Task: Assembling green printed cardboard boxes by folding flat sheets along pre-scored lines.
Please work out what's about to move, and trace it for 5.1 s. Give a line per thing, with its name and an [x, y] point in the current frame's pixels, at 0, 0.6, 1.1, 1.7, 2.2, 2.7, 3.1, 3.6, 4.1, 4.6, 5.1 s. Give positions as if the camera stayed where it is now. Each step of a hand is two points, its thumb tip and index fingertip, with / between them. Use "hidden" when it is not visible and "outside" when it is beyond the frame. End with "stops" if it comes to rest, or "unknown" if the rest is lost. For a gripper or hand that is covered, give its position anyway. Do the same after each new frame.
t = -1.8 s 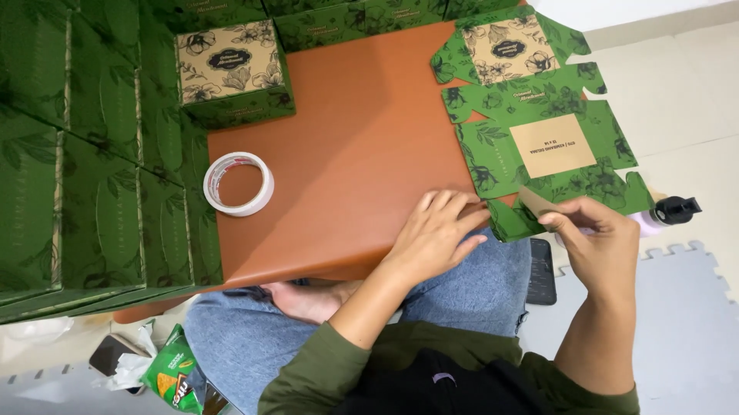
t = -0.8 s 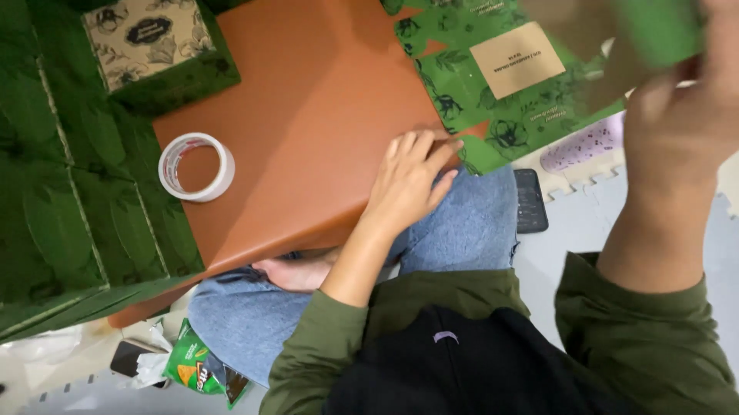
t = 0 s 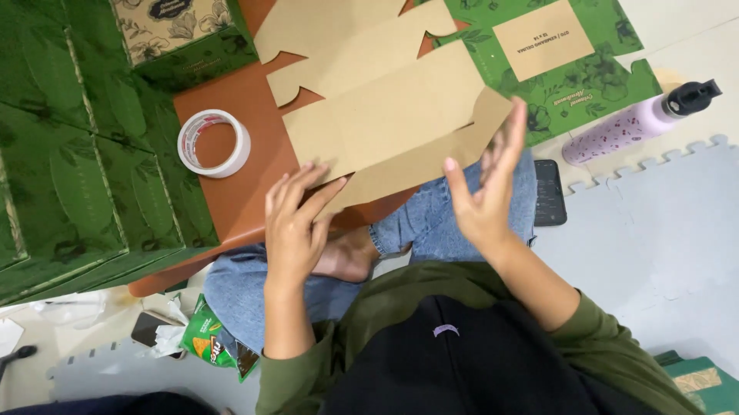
green printed cardboard box blank: [375, 98] [368, 78] [370, 77] [366, 78] [361, 101] [331, 67] [358, 149] [358, 129] [359, 134] [352, 131] [360, 133]
left hand: [342, 203]/[349, 182] [324, 165]/[312, 155] [313, 165]/[307, 141] [304, 165]/[308, 149] [296, 213]/[262, 185] [321, 200]/[289, 166] [327, 193]/[284, 157] [354, 145]/[334, 105] [359, 147]/[330, 103] unknown
right hand: [446, 152]/[522, 101] [416, 126]/[421, 86] [343, 179]/[344, 130] [431, 182]/[418, 113] [439, 160]/[437, 145] [449, 102]/[430, 84] [425, 174]/[413, 153] [381, 180]/[376, 135] [412, 148]/[433, 102] [403, 144]/[402, 94] [370, 102]/[380, 55]

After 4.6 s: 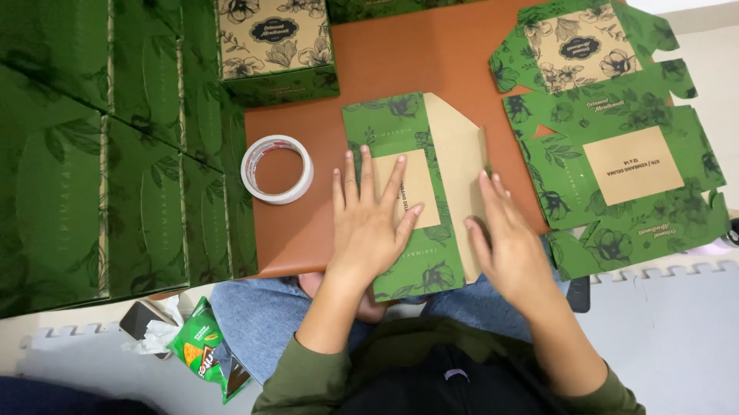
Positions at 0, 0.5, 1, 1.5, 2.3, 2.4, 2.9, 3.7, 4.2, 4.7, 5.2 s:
green printed cardboard box blank: [420, 194] [425, 194] [420, 197] [464, 194] [419, 221] [419, 219] [420, 219] [444, 98] [455, 103] [452, 126] [452, 153]
right hand: [469, 221]/[482, 173] [443, 168]/[463, 125] [472, 253]/[486, 208] [575, 179]/[576, 158] [448, 222]/[452, 176] [431, 195]/[440, 155] [486, 264]/[491, 171] [556, 41]/[570, 6] [528, 175]/[545, 138] [526, 183]/[531, 129] [533, 258]/[563, 217]

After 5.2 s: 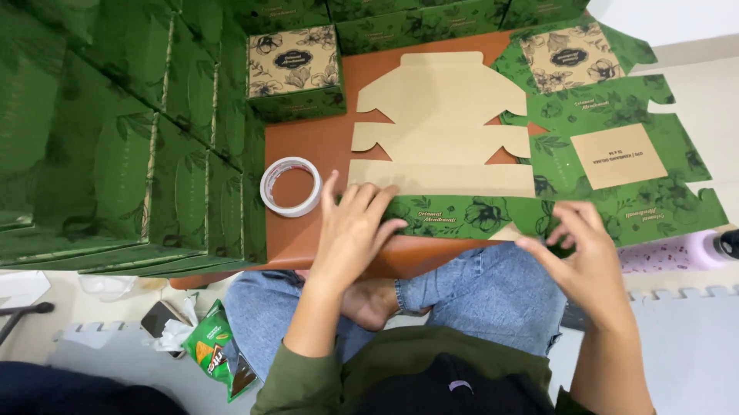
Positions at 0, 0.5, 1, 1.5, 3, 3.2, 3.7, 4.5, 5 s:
green printed cardboard box blank: [442, 152] [435, 165] [439, 173] [443, 148] [443, 156] [442, 154] [432, 149] [446, 145] [444, 141]
left hand: [404, 223]/[394, 188] [396, 263]/[405, 250] [407, 266]/[429, 259] [417, 242]/[426, 233] [435, 247]/[428, 237] [440, 246]/[415, 239] [437, 239]/[413, 236] [426, 176]/[405, 148] [423, 174]/[404, 141]
right hand: [521, 245]/[546, 209] [536, 242]/[536, 228] [536, 234]/[548, 228] [563, 205]/[563, 194] [498, 231]/[504, 211] [504, 229]/[498, 212] [508, 211]/[482, 190] [486, 159]/[470, 135] [488, 131]/[473, 112]

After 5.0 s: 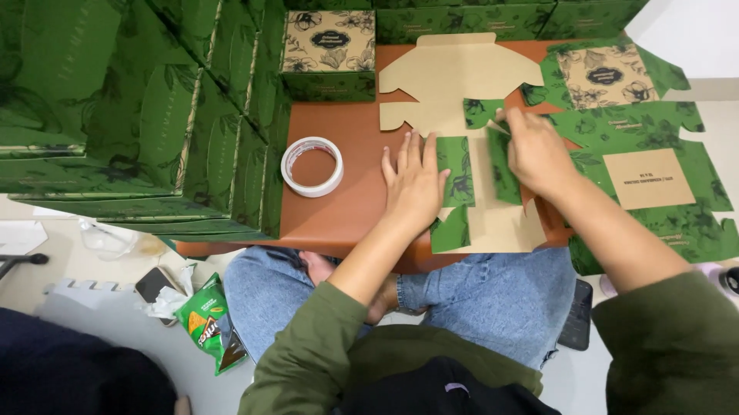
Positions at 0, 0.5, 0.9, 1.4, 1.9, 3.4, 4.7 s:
green printed cardboard box blank: [471, 141] [467, 143] [468, 141] [464, 142] [466, 144] [529, 153] [488, 195]
left hand: [446, 171]/[432, 135] [443, 171]/[432, 130] [448, 140]/[437, 116] [447, 141]/[441, 117] [452, 144]/[425, 80] [473, 135]/[446, 133] [518, 254]/[513, 250]
right hand: [517, 138]/[505, 116] [501, 120]/[506, 103] [504, 118]/[493, 109] [495, 98]/[482, 83] [497, 102]/[485, 80] [654, 186]/[662, 189] [586, 267]/[594, 259]

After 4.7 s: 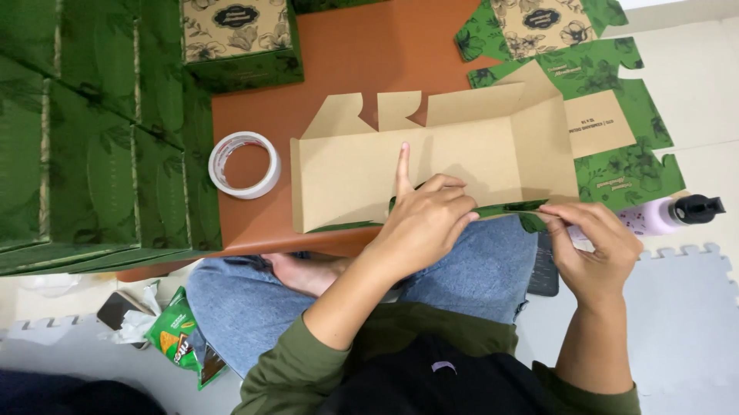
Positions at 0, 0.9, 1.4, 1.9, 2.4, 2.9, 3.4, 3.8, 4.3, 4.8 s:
green printed cardboard box blank: [436, 159] [424, 171] [422, 161] [368, 174] [370, 163] [367, 167] [373, 164] [372, 164] [368, 159] [375, 160]
left hand: [473, 215]/[468, 212] [463, 229]/[461, 228] [365, 196]/[378, 175] [378, 308]/[361, 282] [362, 274]/[355, 271] [353, 271]/[345, 257] [352, 273]/[347, 253] [373, 270]/[346, 253] [371, 248]/[360, 234] [364, 248]/[360, 246]
right hand: [543, 215]/[549, 206] [524, 243]/[534, 200] [525, 264]/[509, 244] [429, 240]/[410, 209] [401, 235]/[401, 230] [396, 238]/[398, 237] [402, 224]/[393, 230] [406, 230]/[396, 238] [399, 237]/[380, 237] [459, 196]/[439, 200]

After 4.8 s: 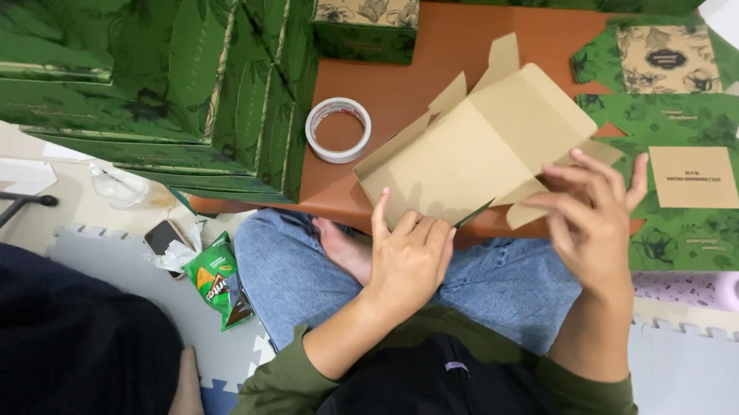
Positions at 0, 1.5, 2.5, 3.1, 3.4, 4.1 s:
green printed cardboard box blank: [479, 150] [506, 124] [491, 136] [524, 125] [508, 130] [505, 120]
left hand: [448, 229]/[445, 226] [431, 220]/[409, 170] [467, 191]/[467, 192] [459, 175]/[478, 149] [477, 241]/[482, 200] [438, 140]/[428, 106]
right hand: [546, 207]/[528, 205] [552, 179]/[525, 171] [529, 221]/[511, 204] [455, 236]/[475, 185] [488, 251]/[511, 202] [671, 107]/[686, 80]

